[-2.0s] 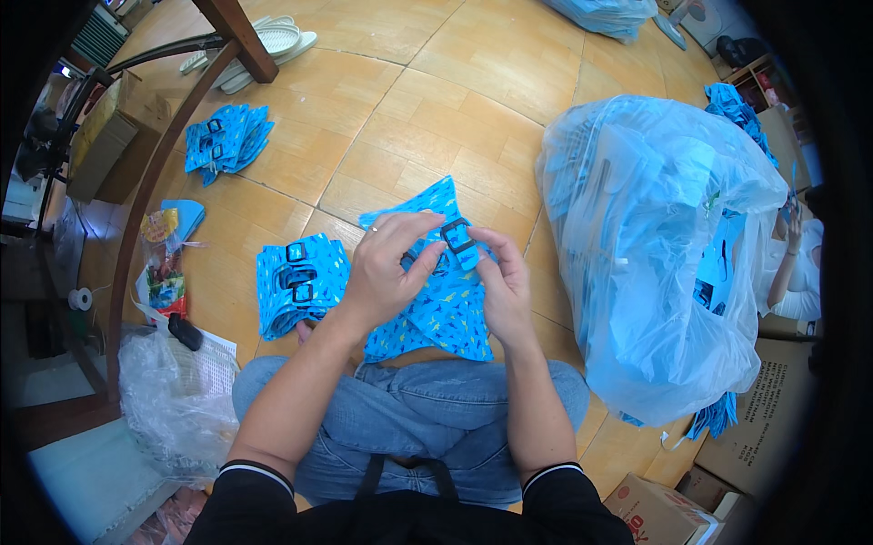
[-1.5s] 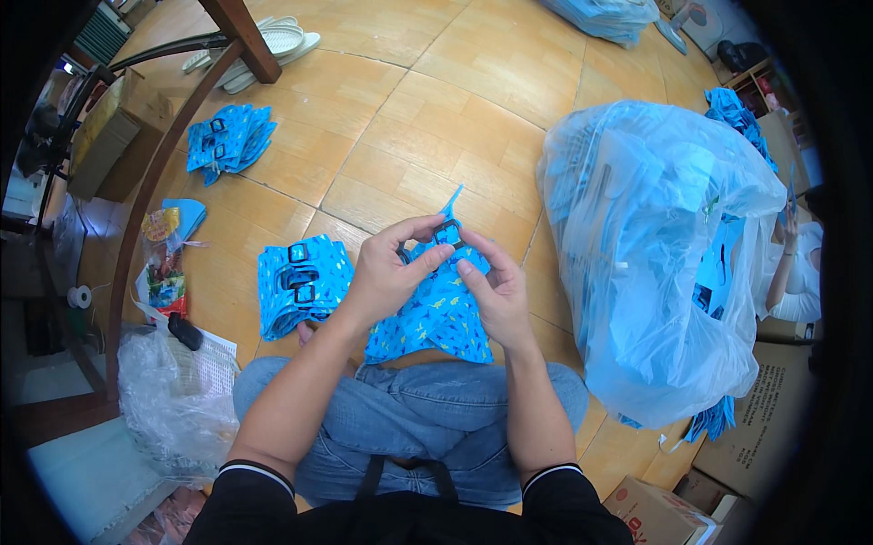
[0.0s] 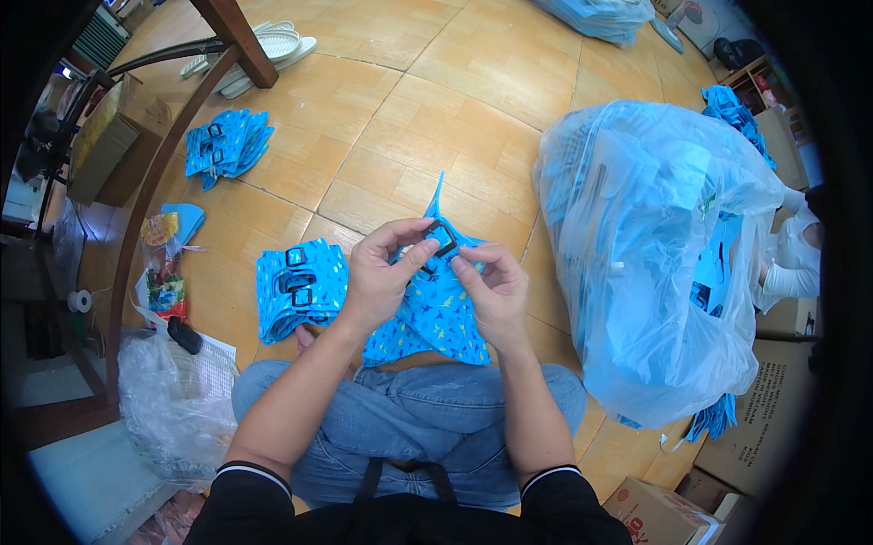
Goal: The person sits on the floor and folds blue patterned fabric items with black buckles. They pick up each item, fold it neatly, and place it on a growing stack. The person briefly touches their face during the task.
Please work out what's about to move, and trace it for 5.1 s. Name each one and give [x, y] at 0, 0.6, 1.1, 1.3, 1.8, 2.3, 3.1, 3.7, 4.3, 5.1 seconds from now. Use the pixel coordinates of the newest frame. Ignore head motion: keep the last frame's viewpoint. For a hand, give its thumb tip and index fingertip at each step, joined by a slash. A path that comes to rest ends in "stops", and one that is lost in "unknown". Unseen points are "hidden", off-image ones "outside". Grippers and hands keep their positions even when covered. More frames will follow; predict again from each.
left hand: [433, 245]/[433, 223] [427, 242]/[429, 230] [441, 259]/[439, 233] [445, 264]/[440, 235] [445, 264]/[440, 238] [439, 267]/[436, 243] [426, 246]/[423, 228] [440, 267]/[439, 257] [434, 259]/[431, 255] [437, 263]/[435, 242]
right hand: [457, 263]/[462, 253] [451, 268]/[456, 260] [453, 268]/[461, 261] [454, 269]/[462, 262] [456, 270]/[468, 263] [449, 278]/[469, 259] [439, 284]/[449, 274] [444, 278]/[447, 272] [438, 283]/[438, 276] [447, 271]/[447, 268]

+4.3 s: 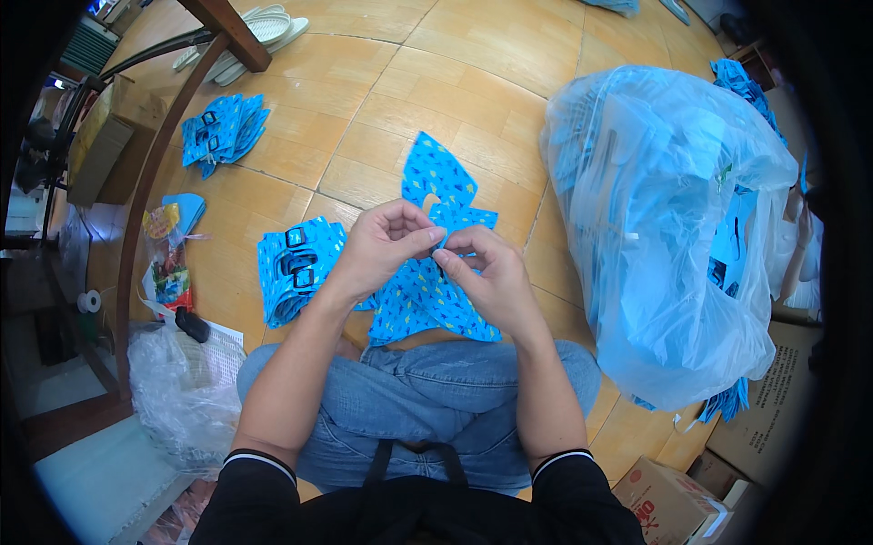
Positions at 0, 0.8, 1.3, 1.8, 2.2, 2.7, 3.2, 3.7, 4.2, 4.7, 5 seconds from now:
blue patterned fabric piece with black buckles: [441, 211] [450, 218] [442, 215] [435, 202] [454, 216] [428, 181] [468, 203] [486, 285] [497, 364] [474, 344] [455, 349]
left hand: [437, 233]/[433, 228] [440, 237]/[437, 214] [434, 236]/[432, 205] [413, 223]/[411, 181] [435, 226]/[436, 200] [389, 191]/[393, 184] [418, 214]/[420, 204] [387, 330]/[411, 278] [257, 369]/[258, 353] [262, 350]/[260, 344] [255, 329]/[242, 327]
right hand: [441, 257]/[442, 250] [452, 245]/[452, 241] [446, 240]/[450, 230] [468, 229]/[471, 223] [466, 225]/[472, 205] [529, 203]/[519, 194] [538, 203]/[504, 203] [503, 385]/[505, 335] [508, 384]/[503, 364] [495, 373]/[494, 351] [480, 387]/[476, 371]

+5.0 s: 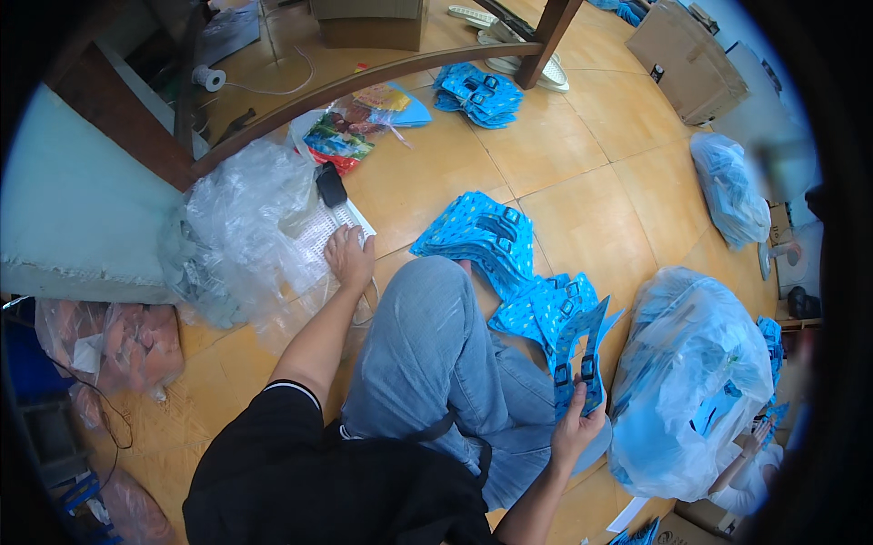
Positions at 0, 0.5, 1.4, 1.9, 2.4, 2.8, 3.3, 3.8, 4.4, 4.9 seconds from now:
blue patterned fabric piece with black buckles: [581, 354] [576, 351] [595, 371] [586, 376] [559, 376] [529, 407] [516, 371] [512, 382] [514, 380] [509, 376]
left hand: [371, 240]/[359, 229] [362, 238]/[358, 222] [352, 228]/[348, 223] [349, 226]/[343, 225] [406, 200]/[404, 197] [570, 380]/[574, 373] [555, 319]/[563, 304] [538, 347]/[565, 337] [542, 341]/[547, 334] [538, 316]/[543, 294]
right hand: [583, 386]/[580, 377] [578, 382]/[579, 372] [612, 414]/[616, 401] [615, 420]/[615, 405] [606, 418]/[606, 402] [582, 424]/[581, 405] [575, 400]/[576, 383] [572, 394]/[573, 373] [566, 403]/[568, 386] [566, 403]/[570, 386]

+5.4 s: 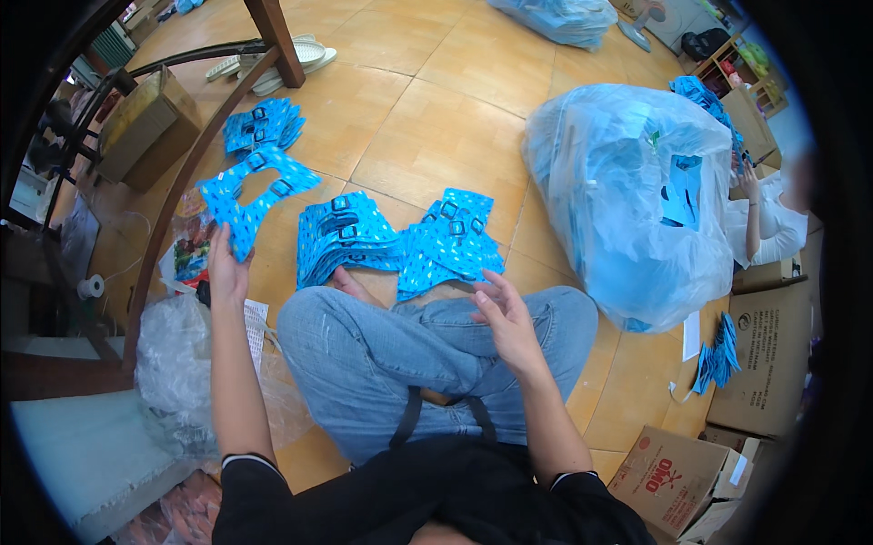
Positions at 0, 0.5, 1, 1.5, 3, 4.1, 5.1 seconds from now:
blue patterned fabric piece with black buckles: [449, 245] [452, 241] [476, 173] [462, 145] [472, 146] [461, 143] [470, 172]
left hand: [228, 232]/[233, 225] [405, 159]/[409, 153] [435, 175]/[419, 165] [420, 162]/[410, 147] [396, 142]/[405, 145] [378, 147]/[395, 143] [439, 171]/[447, 176]
right hand: [481, 295]/[484, 274] [473, 211]/[476, 190] [508, 174]/[501, 173] [501, 178]/[502, 166] [536, 166]/[514, 152] [509, 182]/[506, 164] [466, 194]/[453, 195]

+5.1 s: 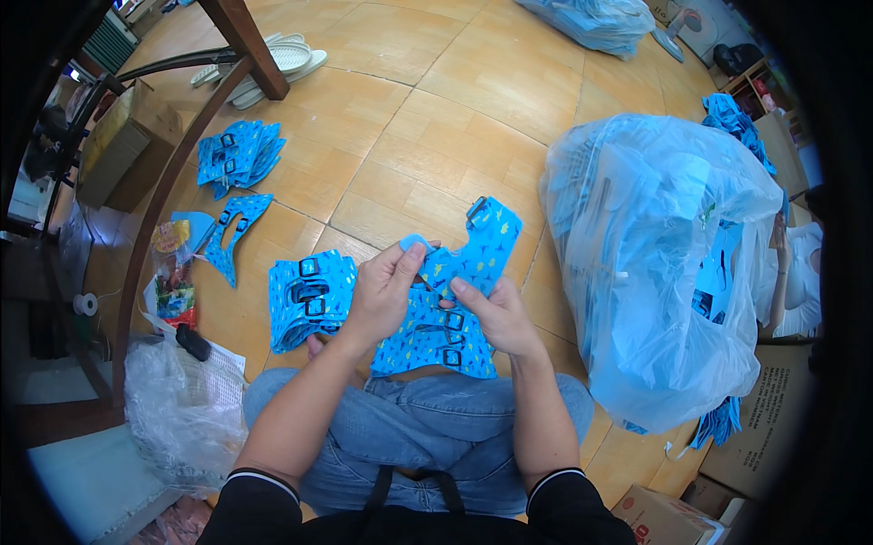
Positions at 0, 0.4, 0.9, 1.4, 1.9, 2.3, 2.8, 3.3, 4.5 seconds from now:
blue patterned fabric piece with black buckles: [461, 259] [445, 235] [439, 276] [435, 269] [445, 282] [436, 267] [444, 266] [474, 232] [287, 293]
blue patterned fabric piece with black buckles: [431, 335] [431, 335] [431, 335] [431, 335] [431, 335] [431, 335] [431, 335] [431, 335] [411, 337]
left hand: [422, 250]/[435, 248] [447, 284]/[460, 246] [426, 254]/[438, 262] [404, 241]/[396, 214] [409, 240]/[413, 241] [372, 222]/[380, 223] [383, 227]/[384, 227] [394, 228]/[399, 224] [368, 201]/[379, 208]
right hand: [455, 280]/[441, 275] [480, 258]/[464, 250] [455, 291]/[445, 278] [494, 284]/[474, 268] [520, 254]/[506, 255] [523, 243]/[510, 263] [527, 244]/[516, 259] [560, 236]/[546, 242] [449, 326]/[469, 284]

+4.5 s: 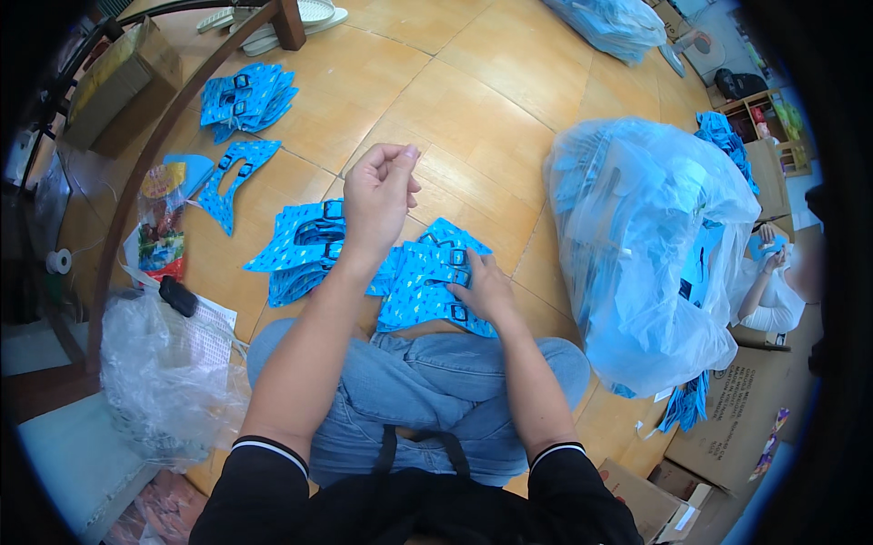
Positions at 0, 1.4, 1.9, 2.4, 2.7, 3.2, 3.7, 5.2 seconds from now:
blue patterned fabric piece with black buckles: [434, 289] [535, 192] [539, 173] [533, 167] [520, 182] [507, 219] [506, 191] [500, 144]
left hand: [415, 148]/[421, 158] [412, 163]/[417, 170] [419, 182]/[431, 167] [419, 182]/[430, 165] [424, 176]/[425, 152] [470, 205]/[472, 185] [473, 208]/[460, 164] [402, 156]/[391, 128]
right hand: [452, 287]/[473, 248] [544, 204]/[525, 209] [542, 211]/[545, 196] [540, 212]/[542, 198] [514, 224]/[513, 213] [481, 237]/[466, 224] [476, 230]/[459, 211] [513, 217]/[490, 205]

